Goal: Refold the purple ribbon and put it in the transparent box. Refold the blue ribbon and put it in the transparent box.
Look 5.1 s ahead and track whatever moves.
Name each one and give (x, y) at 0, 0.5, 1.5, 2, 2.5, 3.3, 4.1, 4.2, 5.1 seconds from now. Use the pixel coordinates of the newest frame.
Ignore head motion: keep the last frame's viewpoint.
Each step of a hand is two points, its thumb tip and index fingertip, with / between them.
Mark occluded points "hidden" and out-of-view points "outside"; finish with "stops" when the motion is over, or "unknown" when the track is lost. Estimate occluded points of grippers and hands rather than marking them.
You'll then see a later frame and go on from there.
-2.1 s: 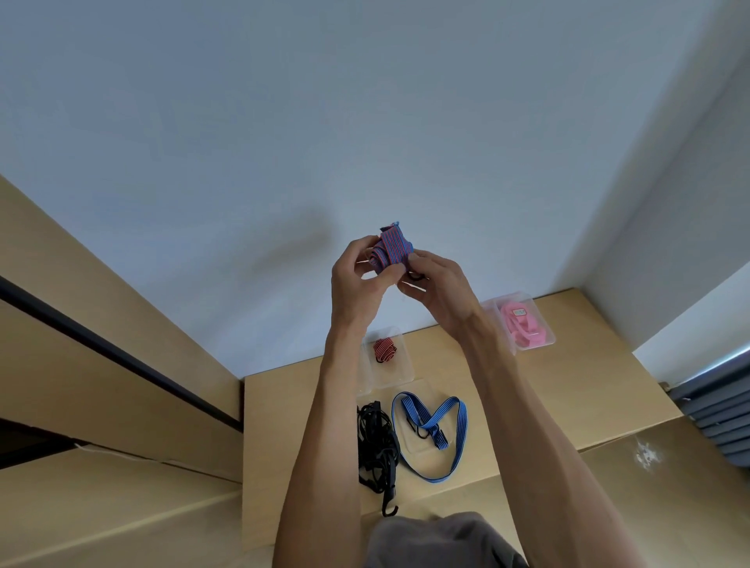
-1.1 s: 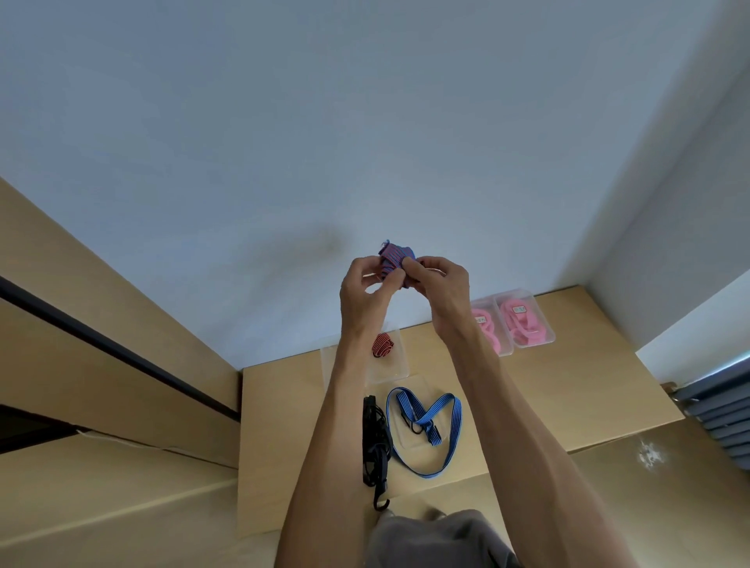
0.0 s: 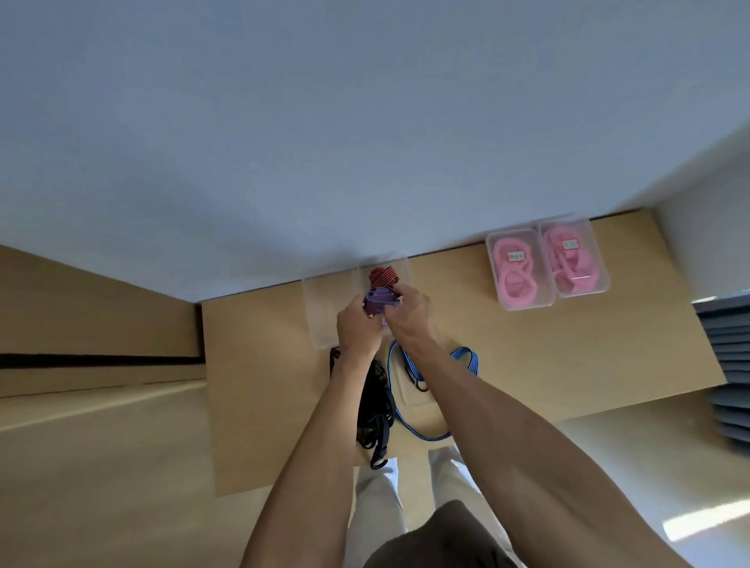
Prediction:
blue striped ribbon: (424, 386) (424, 386) (424, 386) (433, 372) (433, 364) (453, 387) (448, 383) (444, 398) (527, 490)
left hand: (381, 314)/(379, 305) (378, 318)/(377, 313) (382, 337)/(389, 341) (417, 366)/(407, 358) (427, 359)/(423, 364) (441, 368)/(448, 363) (451, 328)/(452, 326) (456, 338)/(452, 323) (423, 351)/(427, 352)
right hand: (393, 307)/(386, 298) (393, 319)/(397, 307) (438, 349)/(437, 325) (457, 387)/(477, 363) (453, 369)/(451, 351) (442, 322)/(441, 339) (483, 296)/(538, 249) (487, 303)/(525, 253) (507, 393)/(470, 376)

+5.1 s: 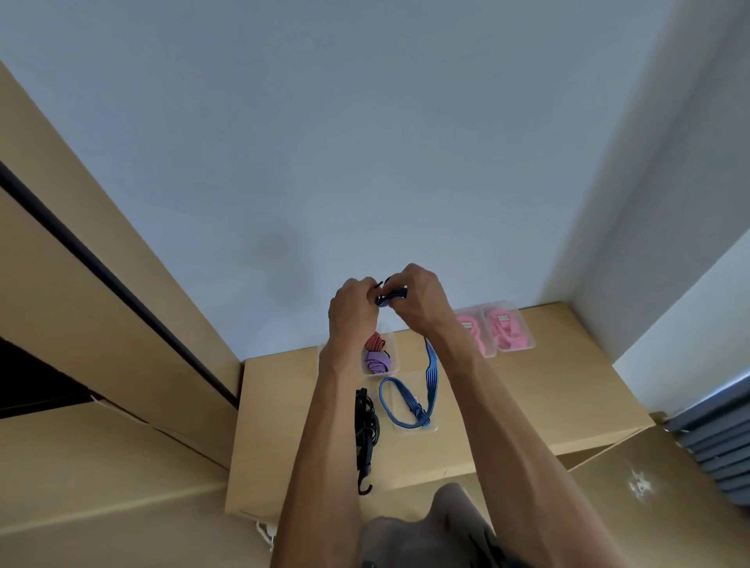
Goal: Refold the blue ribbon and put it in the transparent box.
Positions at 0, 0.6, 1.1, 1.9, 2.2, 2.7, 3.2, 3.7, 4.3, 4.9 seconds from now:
blue striped ribbon: (424, 375) (426, 346) (409, 322) (383, 308) (365, 255) (368, 205) (361, 193) (373, 209) (383, 229) (386, 242)
left hand: (365, 288)/(370, 297) (385, 285)/(392, 274) (380, 259)/(382, 252) (362, 250)/(356, 233) (362, 179)/(362, 165) (338, 116)/(364, 137) (357, 155)/(345, 138) (363, 183)/(355, 163) (380, 224)/(384, 222) (378, 237)/(374, 214)
right hand: (398, 301)/(382, 293) (410, 277)/(406, 278) (396, 270)/(387, 278) (382, 247)/(381, 257) (385, 188)/(380, 195) (379, 139)/(372, 131) (376, 154)/(368, 145) (387, 181)/(376, 171) (400, 205)/(397, 200) (393, 223)/(387, 223)

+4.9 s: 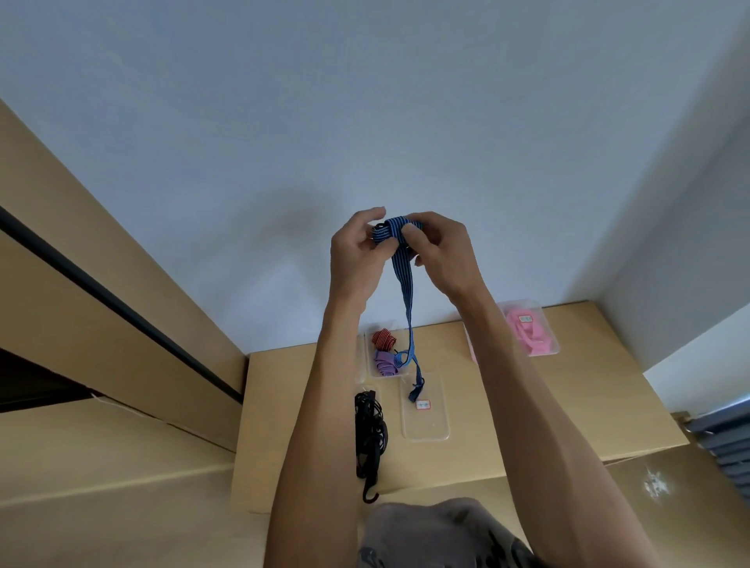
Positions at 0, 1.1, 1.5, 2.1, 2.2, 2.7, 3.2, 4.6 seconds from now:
blue striped ribbon: (401, 252) (399, 268) (398, 259) (411, 257) (409, 257) (404, 257) (405, 252) (410, 255)
left hand: (391, 244)/(388, 217) (387, 268)/(386, 263) (387, 265)/(387, 247) (395, 250)/(402, 258) (396, 257)/(400, 259) (400, 247)/(403, 236) (414, 259)/(408, 241) (401, 252)/(405, 247)
right hand: (409, 228)/(402, 227) (410, 255)/(402, 252) (409, 264)/(400, 235) (409, 267)/(408, 239) (408, 270)/(407, 242) (415, 246)/(412, 232) (420, 243)/(425, 222) (420, 263)/(417, 237)

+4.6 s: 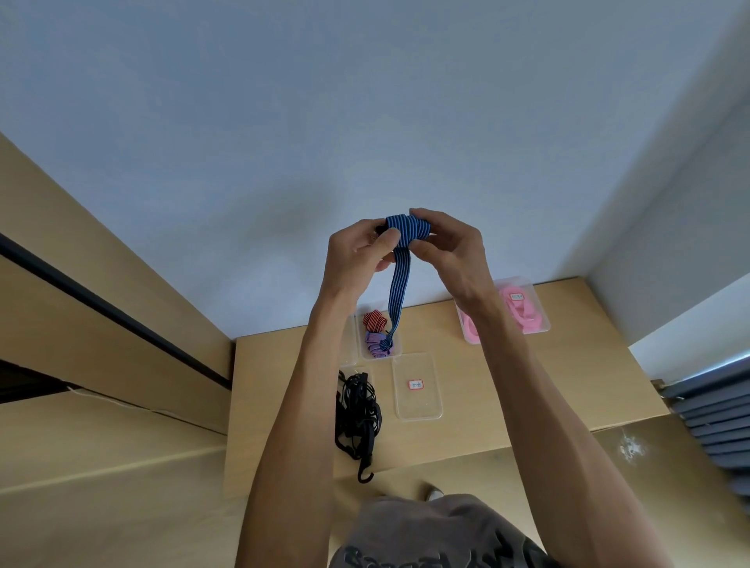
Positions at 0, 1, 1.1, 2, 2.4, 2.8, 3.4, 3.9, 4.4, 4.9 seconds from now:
left hand: (394, 233)/(399, 227) (405, 239)/(403, 232) (402, 244)/(399, 224) (401, 251)/(403, 214) (402, 238)/(404, 255) (399, 253)/(404, 230) (401, 249)/(400, 248) (409, 260)/(407, 251) (396, 254)/(398, 243) (394, 253)/(392, 228)
right hand: (415, 244)/(411, 216) (412, 249)/(423, 217) (418, 248)/(424, 222) (415, 240)/(405, 226) (412, 240)/(413, 222) (411, 236)/(406, 232) (410, 252)/(410, 233) (418, 235)/(417, 222) (415, 257)/(410, 229) (413, 234)/(412, 220)

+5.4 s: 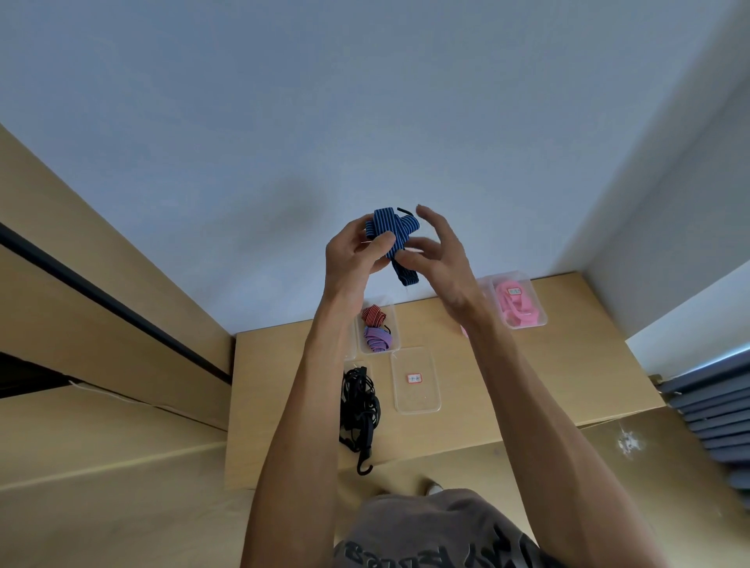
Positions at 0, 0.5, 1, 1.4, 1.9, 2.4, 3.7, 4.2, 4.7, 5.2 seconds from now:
blue striped ribbon: (391, 233) (377, 229) (390, 229) (408, 246) (390, 291) (375, 316) (373, 321) (376, 320) (395, 318) (395, 318)
left hand: (390, 236)/(386, 219) (377, 236)/(364, 222) (397, 244)/(373, 220) (398, 259)/(394, 240) (398, 298)/(387, 283) (376, 325)/(373, 310) (358, 319)/(366, 311) (361, 320)/(363, 313) (356, 332)/(361, 327) (373, 340)/(371, 333)
right hand: (401, 255)/(411, 214) (399, 265)/(403, 239) (410, 250)/(408, 231) (408, 247)/(405, 244) (397, 278)/(396, 281) (383, 311)/(386, 311) (381, 320)/(382, 319) (385, 317)/(382, 320) (409, 345)/(415, 334) (427, 379)/(435, 373)

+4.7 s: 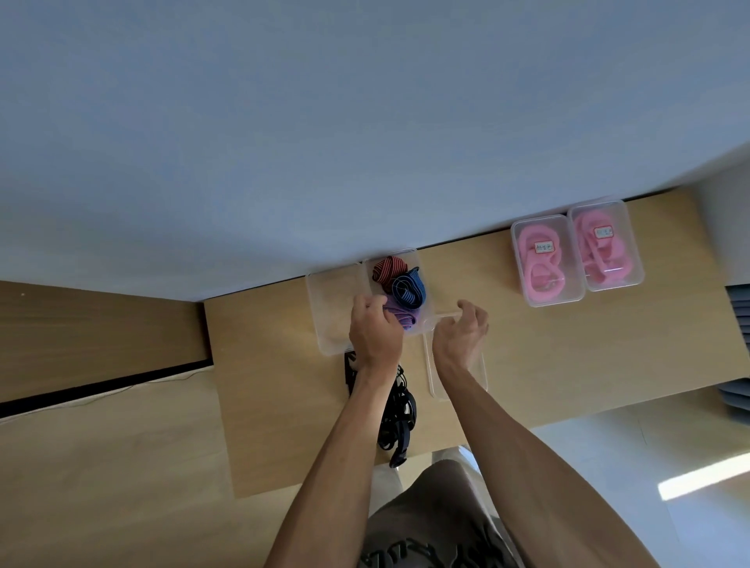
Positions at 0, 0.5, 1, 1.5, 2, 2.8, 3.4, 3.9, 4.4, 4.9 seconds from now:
transparent plastic box: (398, 292) (401, 290) (435, 285) (442, 288) (442, 288) (442, 288) (442, 288) (445, 287) stops
transparent lid with label: (456, 356) (452, 354) (447, 368) (465, 369) (475, 365) (438, 289) (441, 287) (442, 285) stops
left hand: (379, 315)/(385, 304) (403, 321)/(397, 307) (425, 321)/(429, 303) (424, 354)/(417, 339) (454, 365)/(450, 363) (399, 286)/(408, 293) (405, 286)/(413, 293) (412, 288)/(418, 287) (418, 281)/(424, 246) (417, 279)/(422, 248)
right hand: (453, 327)/(459, 305) (473, 362)/(482, 351) (480, 365)/(476, 358) (496, 370)/(490, 362) (508, 369)/(508, 355) (473, 287)/(470, 267) (473, 285)/(472, 267) (481, 284)/(474, 270) (473, 275)/(466, 254) (481, 284)/(477, 257)

